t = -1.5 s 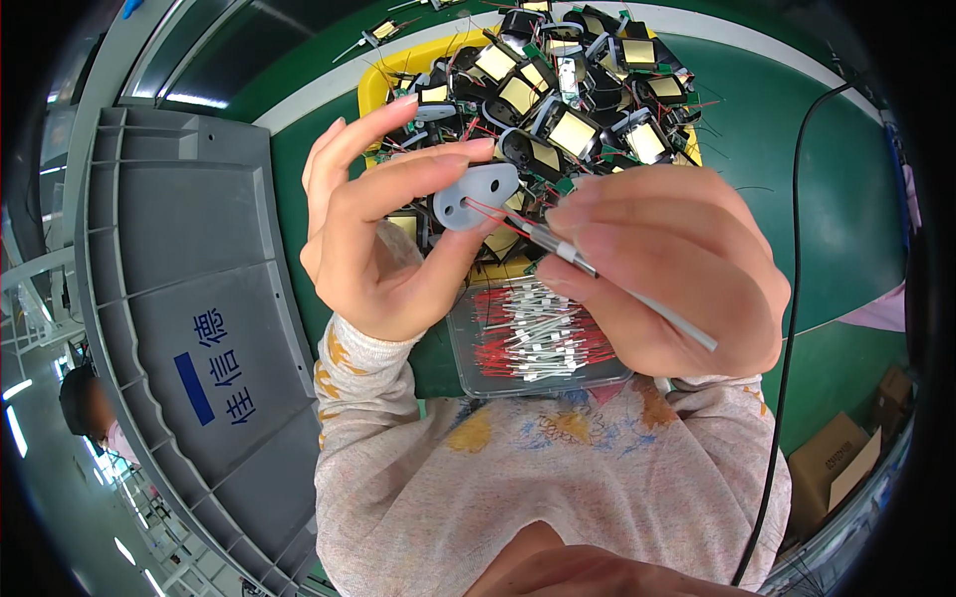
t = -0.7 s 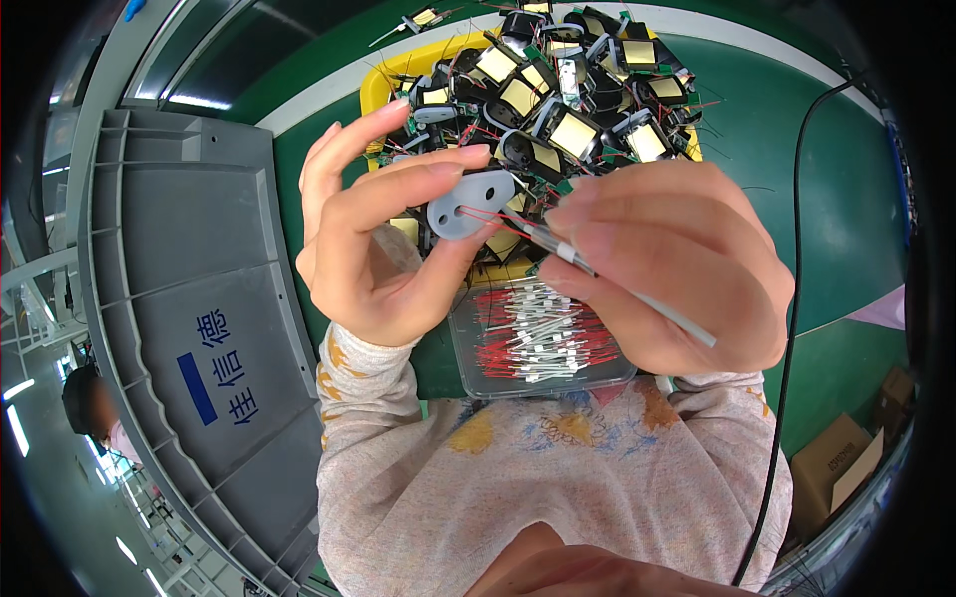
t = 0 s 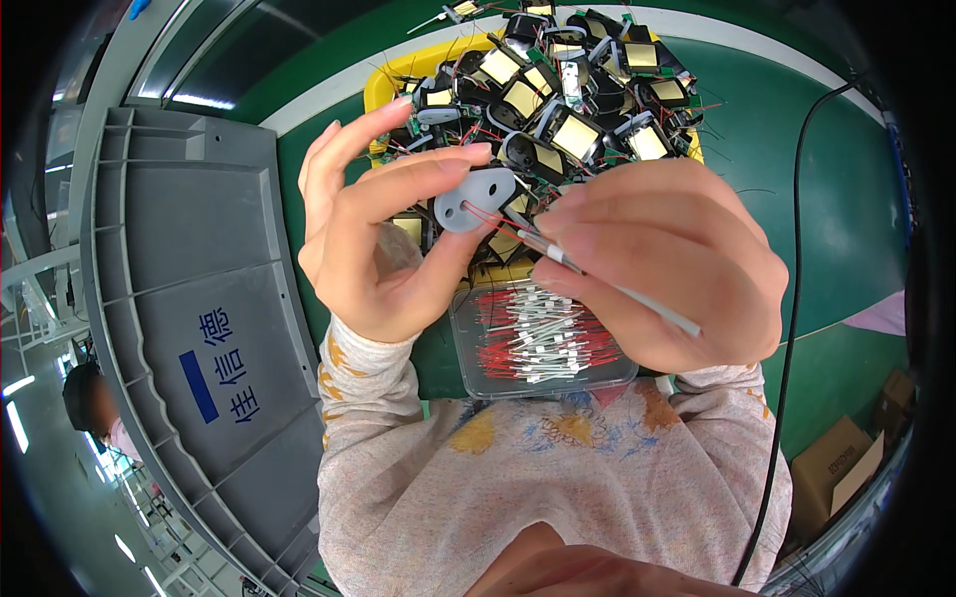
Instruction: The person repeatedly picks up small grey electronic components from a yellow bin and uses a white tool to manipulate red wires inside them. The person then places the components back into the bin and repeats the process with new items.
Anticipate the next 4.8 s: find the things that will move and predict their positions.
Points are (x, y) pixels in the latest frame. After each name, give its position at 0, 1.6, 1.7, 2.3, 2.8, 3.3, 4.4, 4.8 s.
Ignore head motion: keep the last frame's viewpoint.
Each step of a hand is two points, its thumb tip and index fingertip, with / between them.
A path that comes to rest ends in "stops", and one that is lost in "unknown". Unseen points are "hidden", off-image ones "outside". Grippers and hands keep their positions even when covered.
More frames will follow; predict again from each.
black battery module with grey cap: (474, 199) (453, 229) (455, 229) (477, 273) (503, 193) (521, 155) (339, 28) hidden
white rod with red wires: (580, 267) (530, 216) (533, 215) (526, 276) (594, 182) (537, 103) (344, 5) hidden
left hand: (481, 198)/(447, 169) (511, 276)/(462, 179) (512, 271)/(462, 180) (507, 310)/(485, 234) (520, 236)/(496, 159) (508, 224)/(472, 143) (327, 24)/(325, 21) (426, 68)/(413, 36)
right hand: (558, 263)/(588, 231) (570, 225)/(566, 196) (566, 221)/(563, 191) (565, 299)/(543, 258) (570, 203)/(574, 172) (512, 159)/(529, 72) (721, 222)/(730, 134) (692, 231)/(699, 195)

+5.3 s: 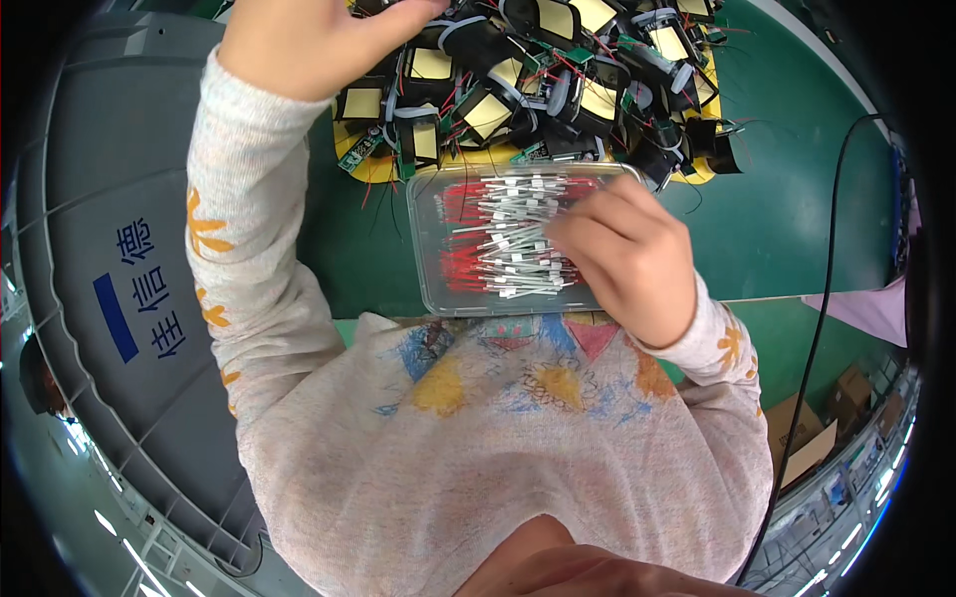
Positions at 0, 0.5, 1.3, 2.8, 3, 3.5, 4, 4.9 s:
black battery module with grey cap: hidden outside outside (561, 100) (531, 86) (507, 65) (513, 67) (513, 72)
white rod with red wires: hidden hidden (660, 150) (679, 28) (760, 24) (776, 111) (767, 114) (736, 124)
left hand: (415, 3)/outside (469, 29)/outside (459, 50)/outside (580, 178)/(603, 95) (575, 171)/(597, 64) (541, 113)/(482, 14) (530, 103)/(494, 12) (529, 99)/(494, 14)
right hand: (578, 249)/(565, 232) (525, 249)/(511, 231) (640, 168)/(622, 120) (658, 42)/(682, 12) (720, 24)/(753, 9) (704, 104)/(786, 72) (678, 107)/(758, 62) (660, 118)/(751, 63)

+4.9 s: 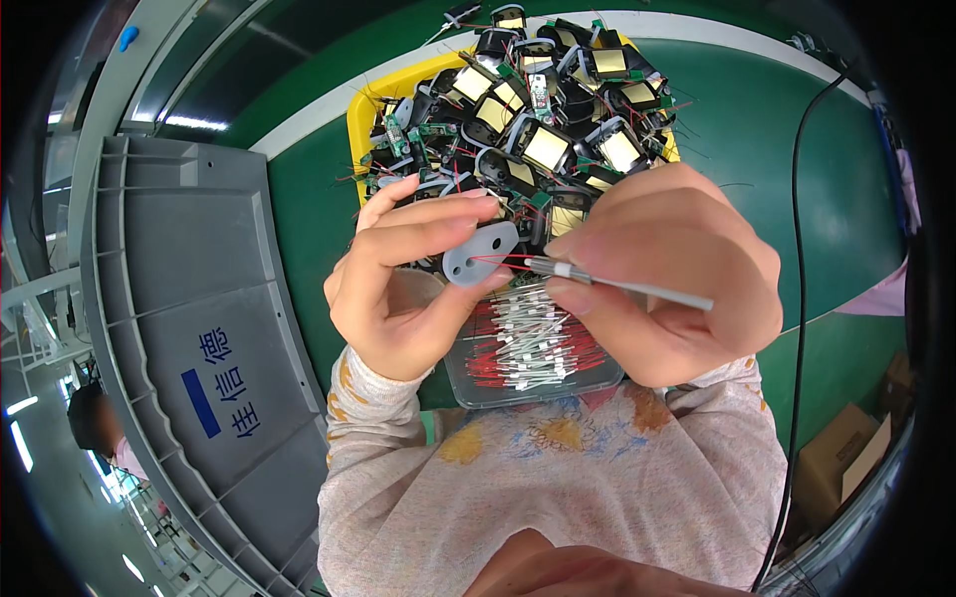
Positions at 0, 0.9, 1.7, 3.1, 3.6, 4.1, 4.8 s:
black battery module with grey cap: (480, 254) (468, 243) (471, 244) (464, 304) (462, 227) (440, 220) (348, 29)
white rod with red wires: (605, 281) (549, 303) (546, 310) (506, 303) (530, 183) (464, 145) (341, 4)
left hand: (498, 261)/(456, 225) (488, 251)/(445, 213) (483, 246)/(447, 220) (510, 348)/(464, 274) (492, 260)/(444, 176) (471, 251)/(412, 188) (343, 15)/(342, 21)
right hand: (565, 280)/(595, 249) (543, 290)/(557, 292) (547, 294)/(559, 291) (558, 297)/(528, 293) (549, 229)/(535, 139) (454, 200)/(460, 113) (679, 228)/(685, 218)

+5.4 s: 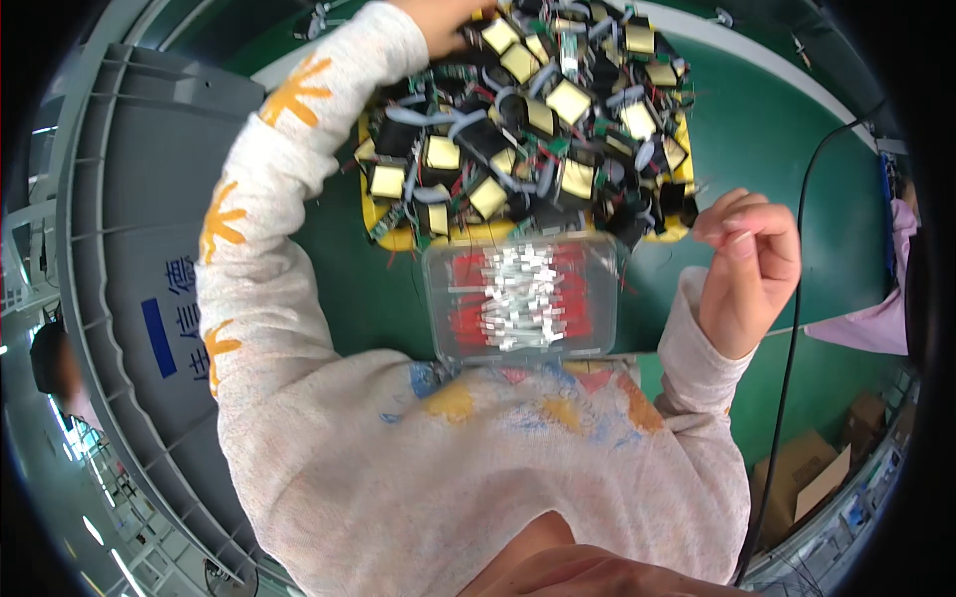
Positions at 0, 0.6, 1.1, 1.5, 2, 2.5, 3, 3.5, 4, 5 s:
black battery module with grey cap: hidden hidden (435, 135) (454, 161) (489, 240) (492, 228) (504, 187) (500, 192) (490, 188) (484, 193)
white rod with red wires: hidden hidden (544, 330) (669, 210) (605, 132) (594, 133) (704, 151) (669, 180) (662, 252) (655, 267)
left hand: (459, 36)/(478, 15) (491, 85)/(512, 25) (449, 173)/(427, 97) (473, 199)/(434, 120) (495, 299)/(515, 208) (492, 278)/(512, 196) (529, 236)/(474, 152) (522, 223)/(476, 159) (517, 212)/(463, 150) (511, 219)/(453, 156)
right hand: (731, 232)/(734, 224) (571, 291)/(563, 277) (560, 322)/(547, 298) (621, 281)/(604, 217) (546, 191)/(553, 140) (547, 174)/(546, 139) (659, 174)/(686, 115) (590, 211)/(644, 154) (559, 260)/(627, 193) (545, 268)/(615, 201)

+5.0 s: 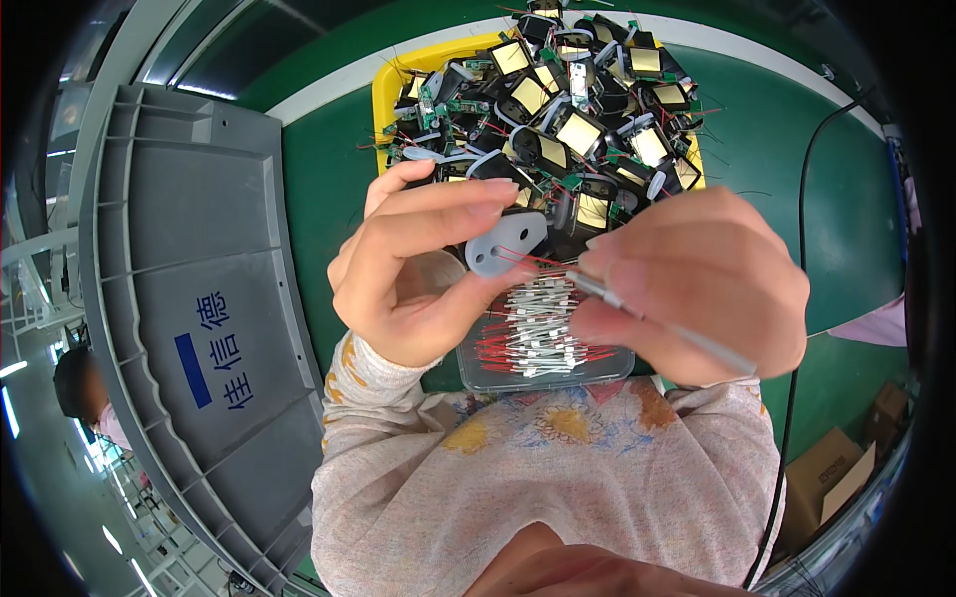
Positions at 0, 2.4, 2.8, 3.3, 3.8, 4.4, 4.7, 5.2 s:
white rod with red wires: (657, 319) (625, 324) (634, 310) (607, 335) stops
left hand: (530, 264)/(475, 213) (517, 259)/(472, 209) (511, 256)/(465, 206) (510, 256)/(469, 207) (507, 248)/(467, 205) (502, 248)/(471, 203) (506, 252)/(470, 206) (505, 263)/(470, 213)
right hand: (560, 317)/(621, 266) (568, 309)/(598, 274) (573, 297)/(593, 257) (574, 289)/(598, 276) (553, 301)/(585, 289) (555, 296)/(586, 282) (552, 305)/(579, 275) (549, 297)/(569, 274)

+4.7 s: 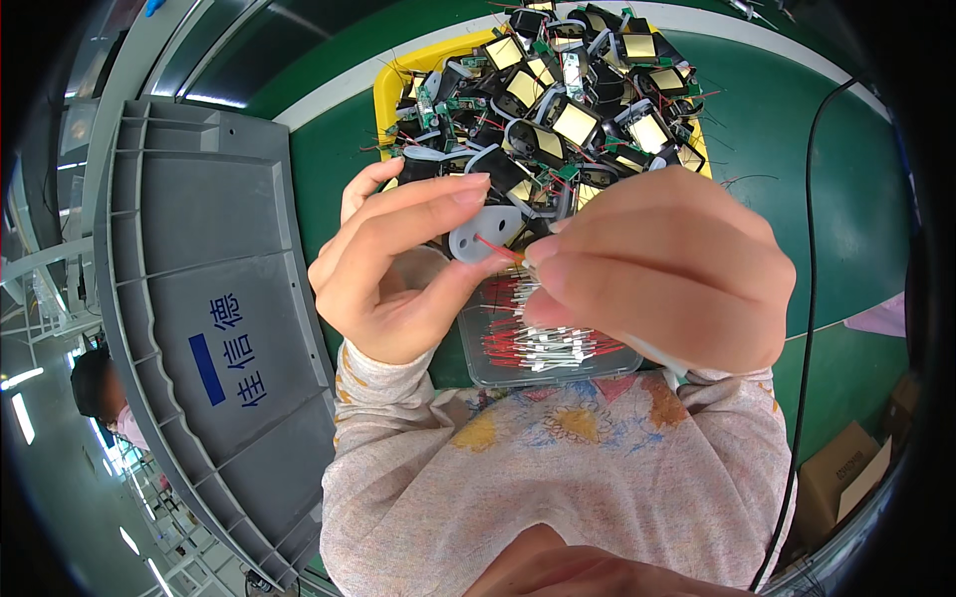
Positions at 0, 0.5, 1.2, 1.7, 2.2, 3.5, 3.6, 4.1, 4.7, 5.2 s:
black battery module with grey cap: (484, 233) (482, 243) (450, 266) (461, 236) (471, 272) (471, 187) (469, 185) (458, 274) (354, 34) (400, 9)
white rod with red wires: (605, 325) (600, 330) (524, 259) (530, 217) (525, 262) (525, 109) (531, 109) (547, 206) (413, 19) hidden
left hand: (501, 245)/(460, 199) (500, 256)/(460, 206) (512, 315)/(434, 214) (501, 263)/(457, 181) (513, 305)/(473, 236) (501, 218)/(442, 146) (500, 213)/(442, 141) (513, 270)/(334, 145) (349, 25)/(343, 12) (395, 16)/(396, 4)
right hand: (545, 296)/(564, 263) (542, 288)/(554, 262) (550, 275)/(549, 238) (567, 226)/(549, 188) (563, 278)/(544, 240) (503, 160)/(530, 54) (511, 155)/(535, 45) (530, 231)/(518, 123) (590, 208)/(609, 94) (688, 229)/(695, 217)

